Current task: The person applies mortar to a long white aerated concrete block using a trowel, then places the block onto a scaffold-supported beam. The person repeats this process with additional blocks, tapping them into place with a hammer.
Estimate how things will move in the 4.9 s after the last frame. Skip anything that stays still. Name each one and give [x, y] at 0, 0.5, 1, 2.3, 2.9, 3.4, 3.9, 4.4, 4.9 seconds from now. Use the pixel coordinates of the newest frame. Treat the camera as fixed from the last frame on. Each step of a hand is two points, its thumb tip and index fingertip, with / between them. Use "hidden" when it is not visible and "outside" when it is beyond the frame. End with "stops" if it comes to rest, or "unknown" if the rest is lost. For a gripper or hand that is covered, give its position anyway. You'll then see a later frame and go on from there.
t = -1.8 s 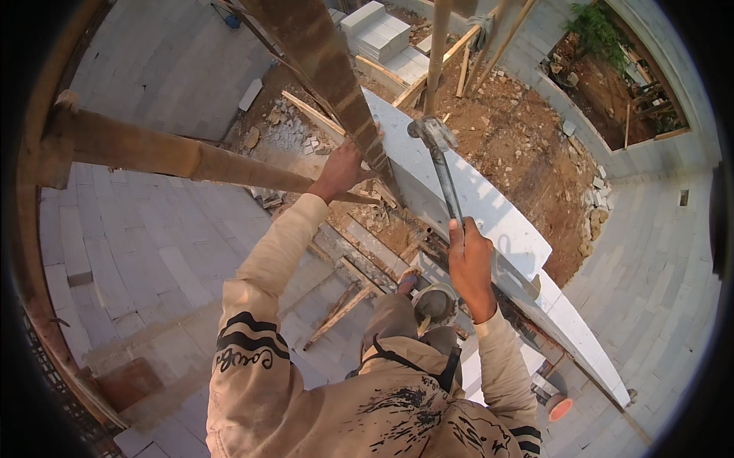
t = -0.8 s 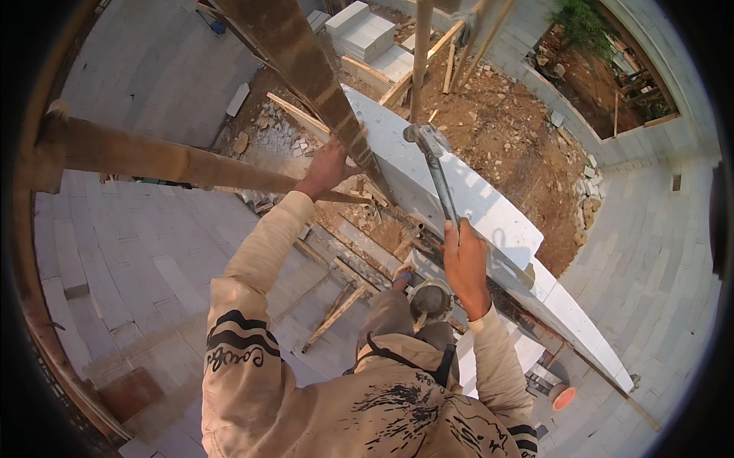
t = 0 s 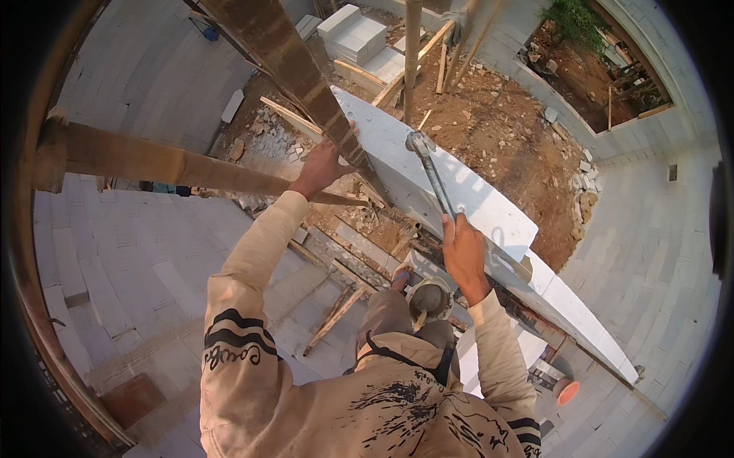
metal claw hammer: [434, 176] [452, 179] [431, 156] [458, 175] stops
mortar bucket with yellow handle: [428, 301] [428, 301] [428, 301] [428, 301] [428, 301] [428, 301] [425, 301] [448, 311] [482, 329]
trowel with wooden handle: [421, 317] [421, 317] [421, 317] [421, 317] [421, 317] [421, 317] [419, 310] [441, 314] [459, 335]
left hand: [356, 170]/[357, 129] [357, 169]/[358, 128] [359, 171]/[355, 134] [338, 161]/[341, 121] [372, 274]/[363, 259] [402, 295]/[403, 291] [396, 293]/[391, 287] [420, 304]/[420, 299] [453, 325]/[453, 320]
right hand: [445, 219]/[453, 230] [466, 219]/[479, 220] [457, 186]/[456, 168] outside [496, 370]/[492, 370] [431, 338]/[431, 339] [412, 313]/[412, 312] [430, 324]/[432, 324] [453, 350]/[458, 344]

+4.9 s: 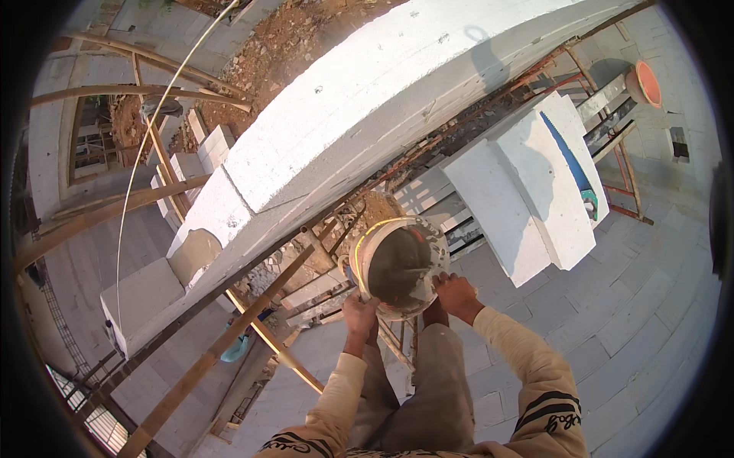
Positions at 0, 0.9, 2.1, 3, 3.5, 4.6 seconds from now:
mortar bucket with yellow handle: [400, 266] [346, 279] [332, 283] [413, 239] [410, 233] [427, 232]
trowel with wooden handle: [422, 275] [375, 283] [370, 194] [466, 241] [428, 173] [511, 119]
left hand: [376, 299]/[372, 291] [350, 331]/[348, 319] [335, 332]/[336, 322] [418, 307]/[411, 292] [426, 301]/[416, 284] [438, 293]/[429, 277]
right hand: [441, 295]/[439, 281] [450, 320]/[428, 293] [415, 252]/[397, 220] [515, 264]/[509, 245] [529, 157]/[517, 155] [562, 152]/[543, 124]

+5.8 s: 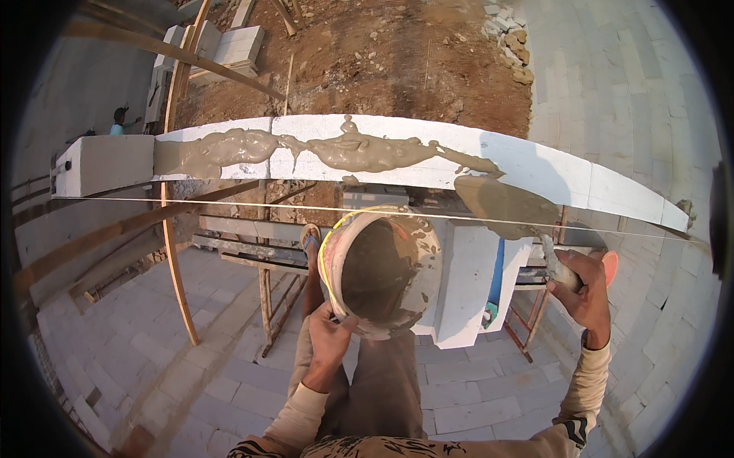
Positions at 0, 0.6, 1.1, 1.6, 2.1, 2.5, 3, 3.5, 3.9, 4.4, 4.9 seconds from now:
mortar bucket with yellow handle: [381, 271] [378, 277] [380, 276] [388, 281] [383, 278] [378, 280] [351, 280] [308, 269] [321, 273] [346, 280] [305, 272]
trowel with wooden handle: [525, 218] [528, 191] [407, 306] [394, 313] [484, 261] [557, 195] [400, 223] [427, 194] [549, 239] [398, 281] [341, 296]
left hand: [355, 318]/[356, 307] [354, 322]/[355, 310] [358, 324]/[358, 311] [366, 325]/[365, 314] [362, 320]/[360, 313] [352, 321]/[351, 310] [326, 319]/[326, 309] [284, 308]/[283, 298] [293, 310]/[294, 302] [316, 318]/[317, 306] [280, 315]/[279, 305]
right hand: [550, 286]/[556, 254] [537, 262]/[548, 238] [421, 326]/[419, 309] [421, 335]/[416, 317] [521, 317]/[521, 291] [558, 273]/[569, 251] [414, 289]/[408, 279] [428, 280]/[447, 255] [542, 292]/[538, 287] [414, 316]/[416, 302] [354, 330]/[357, 318]

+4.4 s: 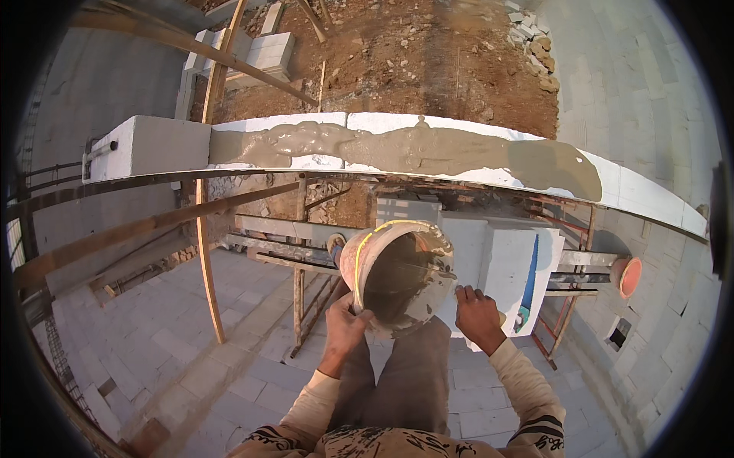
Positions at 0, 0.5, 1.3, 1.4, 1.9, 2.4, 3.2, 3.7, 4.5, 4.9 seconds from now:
mortar bucket with yellow handle: [399, 276] [332, 267] [230, 266] [226, 266] [230, 273] [240, 261] [278, 249] [288, 260] stops
trowel with wooden handle: [442, 281] [398, 294] [357, 150] [351, 140] [336, 178] [330, 284] [297, 250] stops
left hand: [368, 313]/[370, 301] [333, 309]/[332, 299] [249, 304]/[247, 296] [246, 307]/[244, 299] [248, 310]/[247, 304] [260, 299]/[259, 293] [299, 274]/[299, 272] [318, 283]/[323, 285] [381, 239]/[380, 235] [421, 231]/[419, 215]
right hand: [461, 312]/[463, 298] [405, 325]/[407, 313] [226, 231]/[237, 210] [203, 210]/[217, 191] [204, 233]/[220, 221] [256, 316]/[264, 298] [335, 298]/[339, 290] [177, 309]/[177, 304] outside [437, 338]/[436, 338]

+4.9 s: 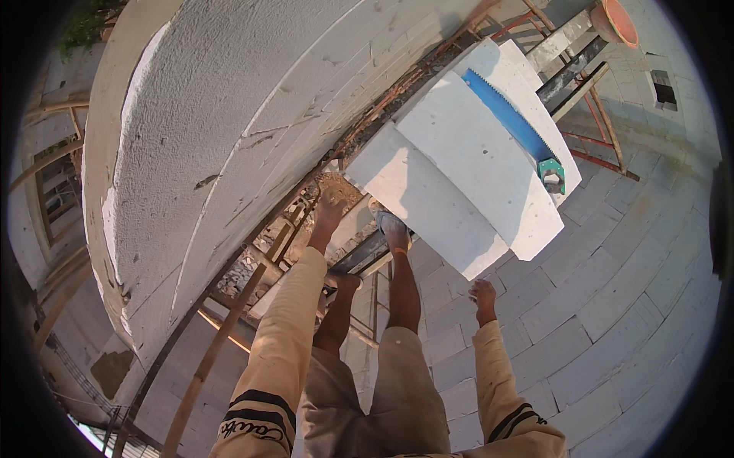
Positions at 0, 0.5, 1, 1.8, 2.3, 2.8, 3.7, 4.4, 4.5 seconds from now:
long white aerated concrete block: [422, 202] [419, 202] [416, 216] [418, 216] [369, 384] hidden [85, 324] stops
left hand: [346, 200]/[333, 187] [356, 166]/[343, 161] [364, 164]/[340, 159] [387, 197]/[415, 187] [297, 370]/[316, 340] unknown
right hand: [475, 280]/[476, 278] [485, 264]/[481, 266] [506, 270]/[500, 274] [460, 267]/[475, 235] [493, 371]/[496, 330] unknown

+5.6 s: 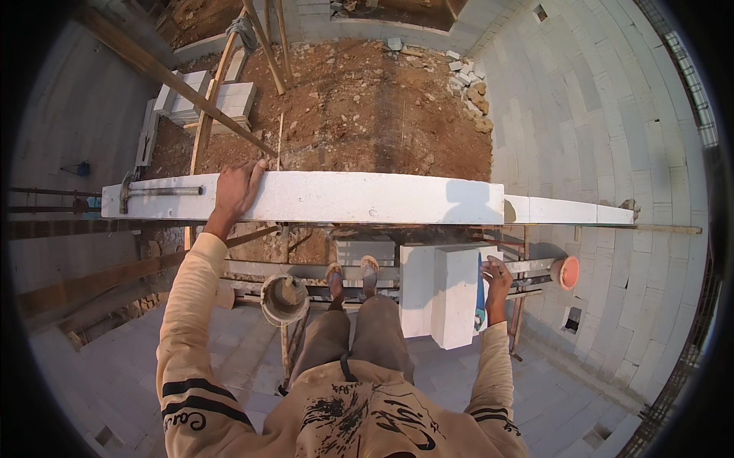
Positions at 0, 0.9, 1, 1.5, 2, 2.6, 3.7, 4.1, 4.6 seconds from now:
metal claw hammer: [158, 191] [158, 191] [158, 191] [158, 191] [158, 191] [158, 191] [164, 141] [305, 202] [316, 266]
long white aerated concrete block: [381, 198] [387, 204] [387, 204] [390, 204] [392, 203] [362, 198] [351, 195] [350, 194] [362, 198]
left hand: [262, 163]/[258, 168] [246, 164]/[243, 173] [245, 164]/[241, 173] [244, 165]/[239, 173] [242, 166]/[237, 173] [254, 168]/[251, 172] [271, 165]/[271, 155] [260, 188]/[262, 171] [255, 188]/[256, 170]
right hand: [492, 263]/[488, 257] [503, 197]/[490, 186] [501, 198]/[490, 187] [500, 198]/[491, 186] [501, 197]/[489, 187] [518, 235]/[514, 229] [210, 164]/[213, 140] [327, 252]/[333, 229] [337, 308]/[341, 286]

